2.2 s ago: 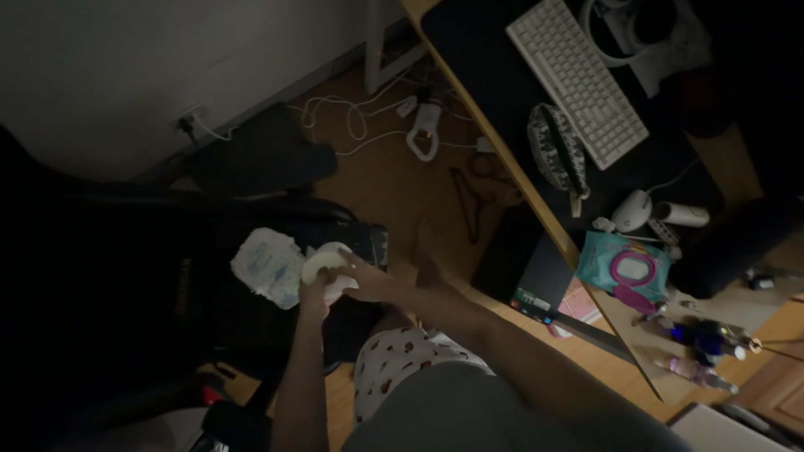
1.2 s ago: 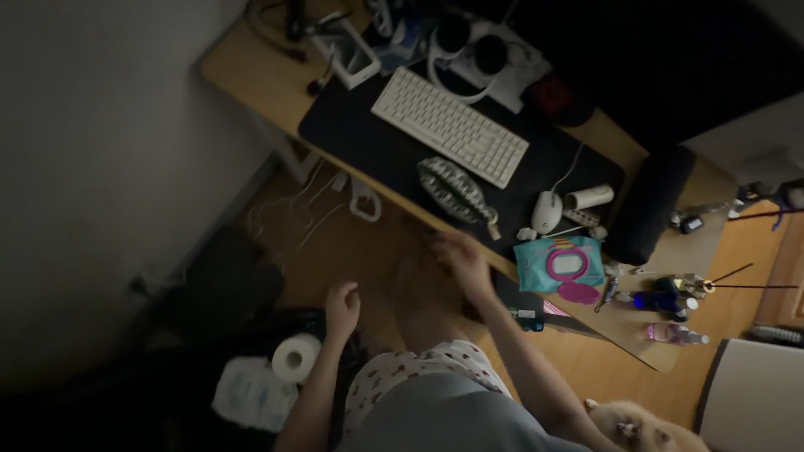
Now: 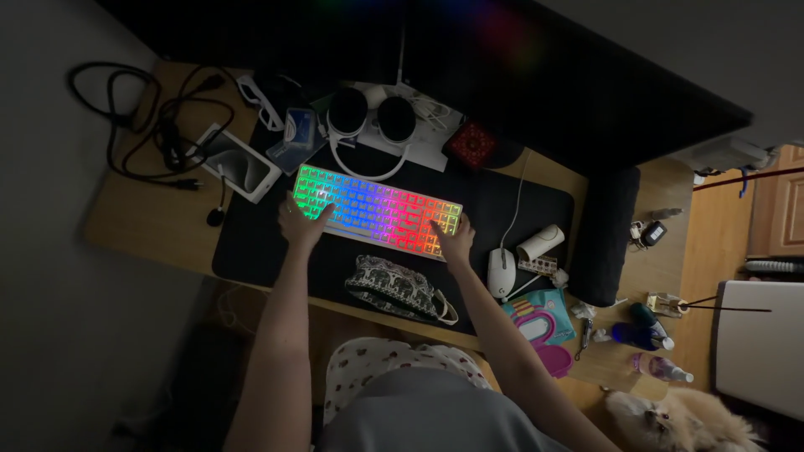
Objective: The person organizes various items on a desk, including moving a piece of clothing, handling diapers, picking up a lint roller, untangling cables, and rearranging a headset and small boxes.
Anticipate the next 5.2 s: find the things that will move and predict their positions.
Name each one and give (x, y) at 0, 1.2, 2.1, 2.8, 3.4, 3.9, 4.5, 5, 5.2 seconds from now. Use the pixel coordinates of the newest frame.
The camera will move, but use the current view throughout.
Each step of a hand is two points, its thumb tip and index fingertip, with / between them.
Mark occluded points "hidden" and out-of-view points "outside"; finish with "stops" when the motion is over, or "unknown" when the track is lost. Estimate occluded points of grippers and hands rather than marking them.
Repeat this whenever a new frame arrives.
white backlit keyboard: (377, 212) (340, 212) stops
small blue plastic case: (300, 128) (268, 113) (230, 244) stops
white-framed glasses: (260, 102) (260, 102) (260, 102) (273, 186) (213, 234) (175, 246) stops
thick black power cable: (116, 110) (116, 110) (116, 110) (116, 110) (116, 110) (116, 110) (100, 106) (15, 64) outside
left hand: (334, 209)/(288, 191) (281, 134)/(249, 103) (238, 153)/(244, 133) (240, 196)/(242, 180) (194, 253)/(194, 238) (27, 120)/outside outside outside outside
right hand: (431, 226)/(464, 213) (369, 237)/(388, 220) (336, 237)/(345, 221) (331, 240)/(334, 230) (282, 219)/(279, 206) (279, 224)/(280, 213) (277, 226)/(278, 217) (220, 209)/(217, 195) (137, 205)/(137, 180)

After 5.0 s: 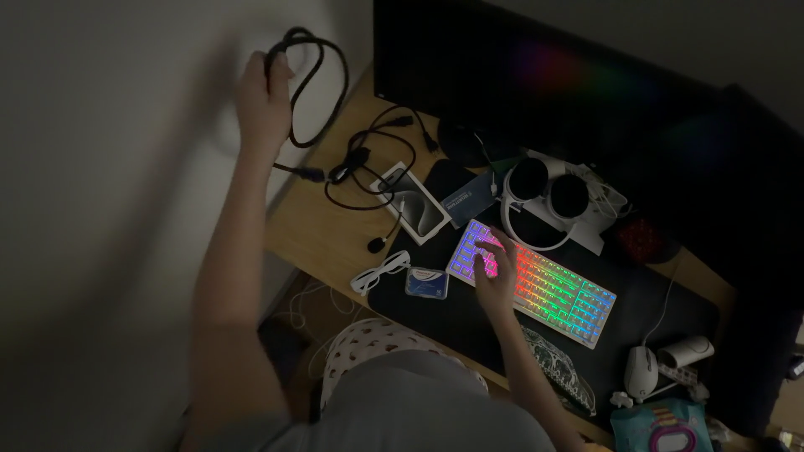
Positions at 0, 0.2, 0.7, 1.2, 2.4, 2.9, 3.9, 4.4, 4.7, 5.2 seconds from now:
thick black power cable: (305, 85) (316, 78) (404, 197) (342, 101) (478, 199) (665, 414) (568, 335) (570, 343) (565, 361) (542, 364)
left hand: (281, 56)/(287, 78) (285, 58)/(298, 84) (411, 171)/(430, 201) (295, 119)/(312, 124) (597, 198)/(672, 169) (623, 417)/(619, 348) (641, 368)/(640, 352) (634, 425)/(642, 385) (616, 438)/(618, 425) (605, 413)/(594, 406)
right hand: (477, 257)/(479, 244) (440, 237)/(446, 217) (490, 216)/(476, 224) outside outside outside (634, 410)/(671, 401) (668, 417)/(700, 379) (603, 414)/(644, 363) (683, 372)/(686, 357)

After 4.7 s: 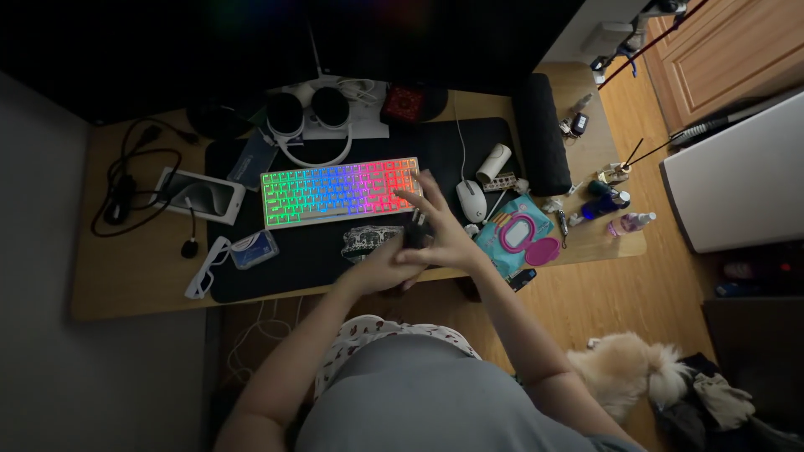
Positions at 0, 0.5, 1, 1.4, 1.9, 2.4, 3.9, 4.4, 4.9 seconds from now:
thick black power cable: (415, 235) (415, 246) (342, 267) (351, 268) (349, 257) (413, 235) (95, 276) (57, 400) (19, 404)
long black cushion: (541, 134) (541, 134) (543, 120) (554, 129) (567, 147) (503, 185) (168, 243) (46, 288) outside
left hand: (426, 266)/(429, 254) (415, 254)/(412, 254) (344, 263)/(343, 267) (355, 262)/(353, 270) (353, 259)/(354, 253) (439, 252)/(427, 221) (160, 283)/(129, 251) (77, 354)/(74, 371) (6, 376)/(33, 373)
right hand: (401, 257)/(403, 194) (474, 176)/(475, 163) (531, 176)/(569, 156) (554, 165)/(557, 170) (567, 195)/(568, 193) (516, 272)/(517, 248) (199, 296)/(198, 232) (85, 316)/(96, 271) (22, 322)/(45, 303)

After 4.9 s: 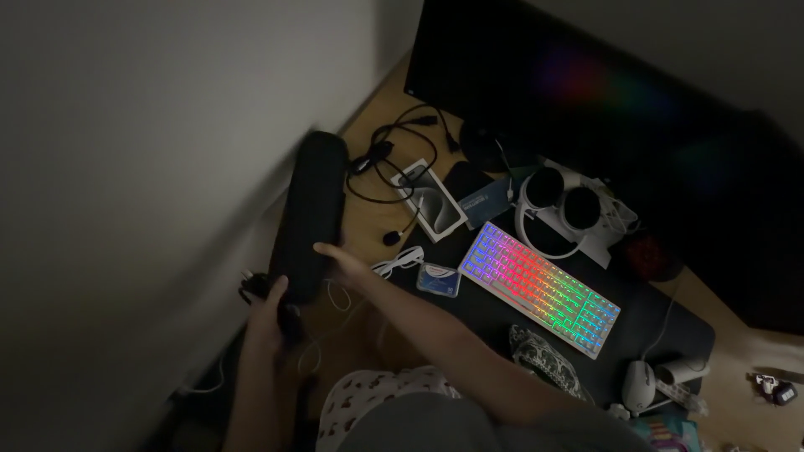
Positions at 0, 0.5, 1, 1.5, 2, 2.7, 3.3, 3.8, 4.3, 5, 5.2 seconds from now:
thick black power cable: (266, 299) (251, 287) (252, 257) (298, 225) (297, 221) (327, 193) (343, 168) (465, 73) (499, 23) (529, 9) (663, 47)
black power cable: (396, 156) (396, 156) (409, 162) (427, 181) stops
small black cable bundle: (371, 157) (371, 157) (383, 178) (401, 190) stops
long black cushion: (309, 217) (304, 214) (319, 189) (354, 159) (353, 147) (376, 116) (376, 111) (388, 115) (399, 118) stops
black computer monitor: (565, 90) (565, 90) (565, 90) (565, 90) (569, 100) (556, 128) (557, 115) (586, 123) (574, 119) (592, 115) (569, 102)
left hand: (284, 279)/(281, 276) (255, 257)/(250, 265) (268, 220)/(269, 238) (307, 182)/(301, 213) (303, 177)/(301, 199) (322, 149)/(331, 159) (348, 131)/(360, 143) (490, 97)/(495, 67) (519, 55)/(536, 33) (556, 33)/(550, 34) (693, 73)/(688, 64)
right hand: (318, 246)/(321, 230) (338, 209)/(350, 180) (373, 199)/(377, 170) (450, 91)/(459, 66) (451, 18)/(494, 28) (462, 63)/(512, 71) (439, 50)/(477, 40) (719, 163)/(785, 121) (718, 151)/(735, 120) (768, 161)/outside outside

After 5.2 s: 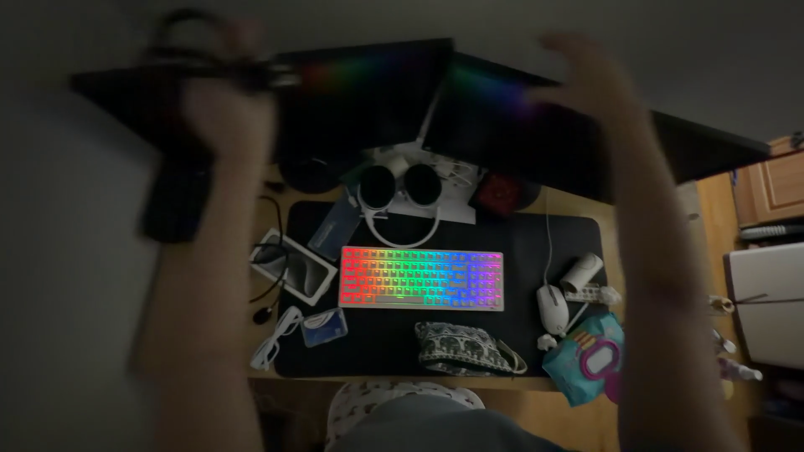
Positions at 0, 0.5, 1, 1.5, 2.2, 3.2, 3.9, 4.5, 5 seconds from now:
thick black power cable: (207, 53) (483, 24) (494, 19) (440, 144) (373, 301) (136, 283) (108, 295) (81, 345) (81, 345)
black power cable: (268, 251) (268, 251) (268, 251) (268, 251) (268, 251) (230, 214) (235, 204) (305, 235) (337, 236)
small black cable bundle: (224, 257) (224, 257) (224, 257) (224, 257) (224, 257) (217, 241) (239, 226) (250, 213) (116, 219)
black computer monitor: (584, 128) (549, 128) (561, 117) (542, 107) (527, 99) stops
left hand: (262, 56)/(252, 51) (438, 48)/(435, 54) (456, 31)/(454, 36) unknown
right hand: (528, 102)/(546, 39) (612, 142)/(632, 114) (614, 125)/(633, 101) (628, 124)/(662, 81) (387, 270)/(377, 282) (185, 272)/(208, 234) (214, 234)/(209, 204) (254, 242)/(234, 191) (299, 254)/(263, 206)

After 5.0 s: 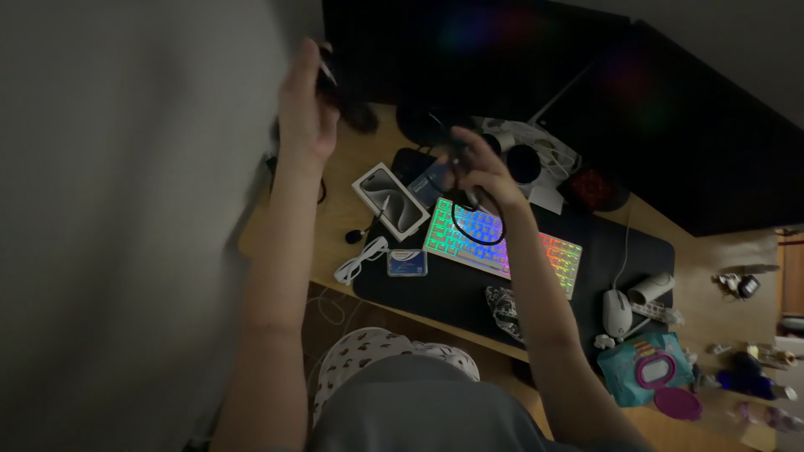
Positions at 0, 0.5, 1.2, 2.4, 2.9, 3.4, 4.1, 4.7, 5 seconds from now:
black power cable: (470, 191) (469, 140) (552, 150) (359, 123) (571, 219) (356, 286) (388, 173) (463, 217) (471, 117)
small black cable bundle: (342, 95) (294, 190) hidden hidden (326, 171) stops
left hand: (309, 50)/(326, 59) (297, 150)/(294, 147) (345, 158)/(358, 142) (314, 133)/(337, 85) (455, 181)/(488, 144) (349, 291)/(383, 285) (420, 173)/(405, 177) (455, 200)/(497, 185) (495, 142)/(487, 122)
right hand: (466, 183)/(454, 130) (486, 166)/(487, 97) (576, 170)/(589, 96) (594, 136)/(586, 150) (596, 211)/(584, 229) outside (761, 290)/(755, 297) (710, 231)/(697, 249) (593, 251)/(584, 279)

